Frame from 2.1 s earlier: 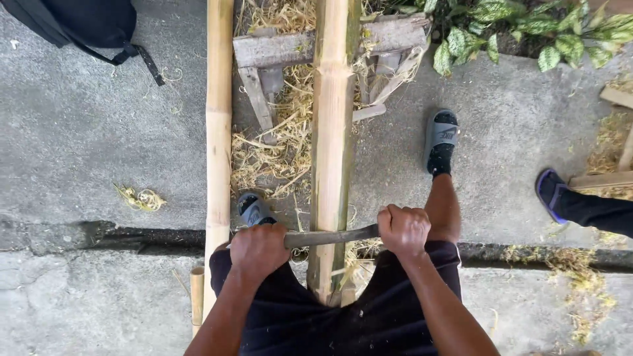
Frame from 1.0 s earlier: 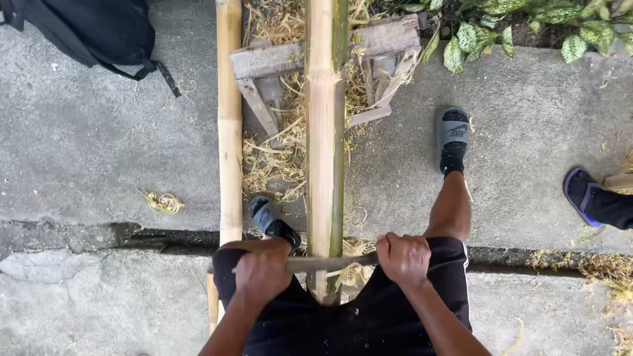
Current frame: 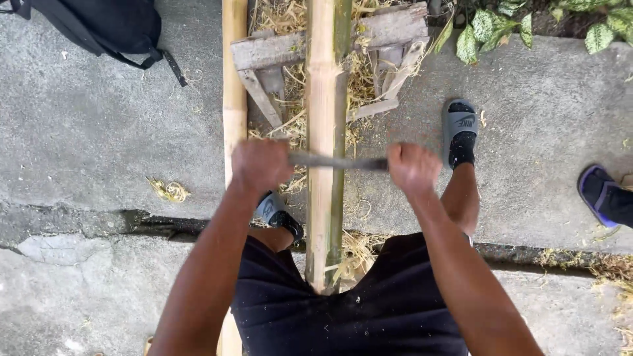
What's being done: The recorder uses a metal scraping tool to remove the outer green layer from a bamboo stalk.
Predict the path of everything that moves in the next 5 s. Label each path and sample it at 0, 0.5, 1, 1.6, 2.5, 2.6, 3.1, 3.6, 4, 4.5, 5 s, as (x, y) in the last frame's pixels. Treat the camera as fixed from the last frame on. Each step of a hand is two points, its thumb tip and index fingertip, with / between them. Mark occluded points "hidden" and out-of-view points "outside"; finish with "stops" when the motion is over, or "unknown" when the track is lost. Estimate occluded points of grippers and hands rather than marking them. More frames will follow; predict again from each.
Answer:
long metal scraping knife: (338, 162) (337, 163) (334, 128) (331, 204) (323, 154) (330, 174) (337, 224) (334, 133) (330, 77) (347, 93) (340, 114)
left hand: (286, 161)/(273, 165) (281, 158)/(270, 161) (276, 130)/(268, 128) (273, 189)/(270, 188) (270, 149)/(258, 150) (273, 175)/(268, 171) (280, 218)/(279, 220) (273, 137)/(265, 136) (267, 77)/(267, 64) (279, 92)/(275, 92) (290, 106)/(282, 105)
right hand: (394, 143)/(401, 150) (396, 156)/(397, 163) (401, 109)/(401, 124) (388, 189)/(388, 194) (380, 132)/(389, 138) (389, 159)/(392, 164) (395, 207)/(397, 217) (402, 116)/(405, 126) (403, 64)/(403, 75) (420, 70)/(422, 83) (413, 90)/(415, 107)

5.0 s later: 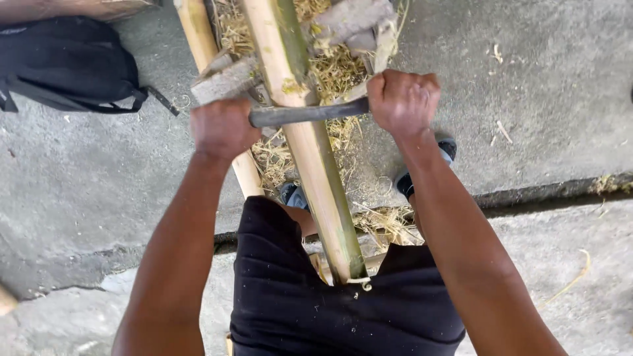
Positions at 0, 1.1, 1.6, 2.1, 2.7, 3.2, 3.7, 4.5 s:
long metal scraping knife: (310, 114) (316, 113) (338, 184) (339, 222) (321, 120) (332, 200) (338, 211) (332, 151)
left hand: (258, 116)/(250, 117) (259, 131)/(252, 127) (281, 191)/(277, 191) (285, 216)/(276, 216) (256, 137)/(249, 136) (281, 215)/(276, 210) (280, 208)/(276, 203) (271, 162)/(267, 153)
right hand: (381, 69)/(389, 87) (390, 74)/(394, 98) (383, 169)/(408, 169) (403, 182)/(407, 203) (385, 87)/(402, 100) (400, 178)/(407, 195) (407, 179)/(410, 197) (405, 112)/(410, 129)

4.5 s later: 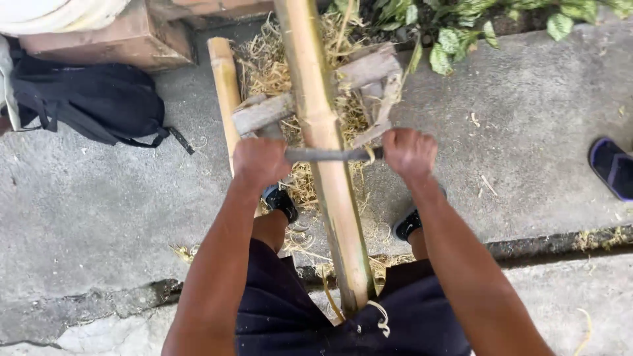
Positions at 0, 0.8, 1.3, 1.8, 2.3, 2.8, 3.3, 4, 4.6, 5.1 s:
long metal scraping knife: (334, 155) (341, 225) (327, 194) (328, 211) (344, 171) (337, 186) (322, 67) (319, 98) (349, 216) (312, 43)
left hand: (282, 159)/(279, 154) (296, 226)/(291, 219) (281, 193)/(276, 186) (284, 200)/(279, 201) (299, 155)/(294, 160) (287, 190)/(282, 183) (268, 71)/(262, 68) (269, 103)/(262, 110) (303, 219)/(299, 216) (256, 54)/(256, 55)
right hand: (395, 126)/(400, 140) (383, 229)/(397, 227) (374, 196)/(376, 200) (371, 204)/(375, 210) (376, 184)/(379, 189) (384, 177)/(391, 188) (371, 65)/(387, 73) (362, 101)/(372, 97) (391, 217)/(402, 213) (363, 43)/(378, 52)

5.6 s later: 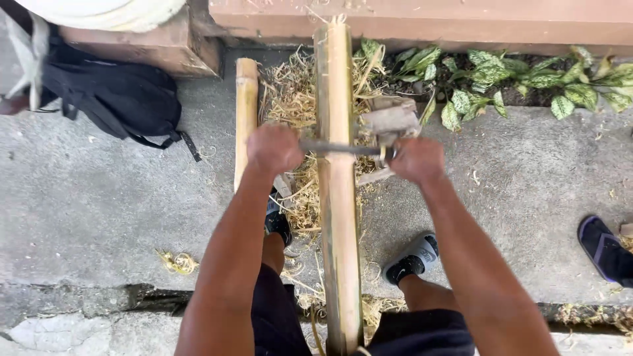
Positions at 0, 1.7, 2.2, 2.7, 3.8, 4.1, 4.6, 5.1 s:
long metal scraping knife: (346, 149) (352, 82) (351, 33) (349, 221) (347, 179) (357, 273) (352, 132) (357, 204)
left hand: (294, 149)/(289, 152) (293, 89)/(287, 89) (299, 31)/(296, 33) (298, 219)/(291, 223) (301, 177)/(289, 180) (310, 267)/(308, 262) (301, 128)/(291, 132) (308, 205)/(302, 204)
right hand: (387, 154)/(396, 154) (404, 81)/(413, 89) (402, 36)/(412, 40) (397, 218)/(406, 227) (396, 179)/(405, 188) (402, 277)/(410, 281) (397, 135)/(407, 143) (402, 201)/(413, 214)

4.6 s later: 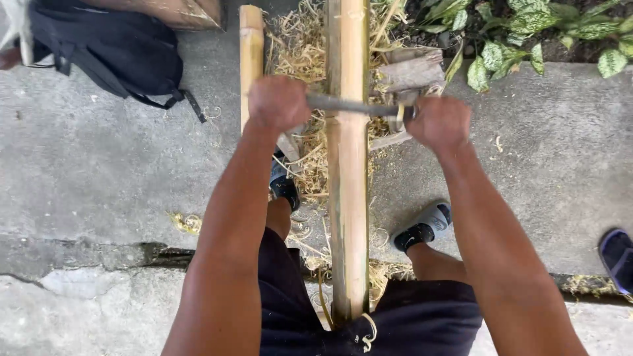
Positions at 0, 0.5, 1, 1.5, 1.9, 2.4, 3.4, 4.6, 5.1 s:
long metal scraping knife: (358, 107) (362, 187) (363, 233) (349, 147) (352, 208) (349, 98) (340, 153) (361, 177) (356, 212)
left hand: (302, 103)/(290, 108) (310, 188)/(303, 186) (316, 235)/(307, 236) (294, 149)/(292, 145) (300, 212)/(296, 209) (289, 100)/(287, 96) (281, 169)/(281, 167) (300, 192)/(298, 193) (301, 216)/(295, 226)
right hand: (407, 110)/(418, 119) (412, 183)/(423, 196) (405, 238)/(425, 242) (406, 143)/(415, 151) (405, 209)/(418, 222) (399, 95)/(413, 102) (394, 139)/(406, 142) (414, 176)/(421, 176) (408, 203)/(419, 207)

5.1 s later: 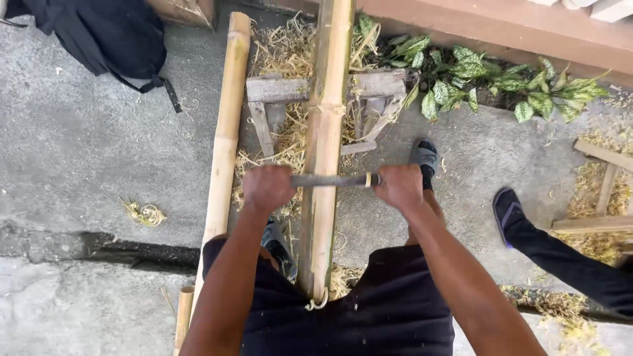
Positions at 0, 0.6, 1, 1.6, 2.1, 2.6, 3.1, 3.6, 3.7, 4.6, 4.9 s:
long metal scraping knife: (334, 181) (329, 167) (333, 100) (329, 227) (328, 196) (332, 230) (330, 159) (339, 218) (337, 188) (337, 212) (333, 119)
left hand: (288, 177)/(281, 187) (281, 167)/(280, 168) (284, 99)/(278, 101) (283, 226)/(280, 225) (281, 200)/(277, 199) (283, 225)/(283, 221) (285, 162)/(282, 159) (291, 217)/(289, 214) (288, 186)/(286, 187) (289, 212)/(287, 211) (287, 119)/(281, 122)
right hand: (376, 179)/(384, 183) (370, 171)/(379, 175) (373, 106)/(380, 108) (367, 227)/(377, 230) (366, 198)/(376, 195) (371, 231)/(379, 232) (370, 165)/(377, 162) (375, 221)/(385, 222) (374, 190)/(386, 195) (378, 213)/(389, 215) (376, 120)/(390, 131)

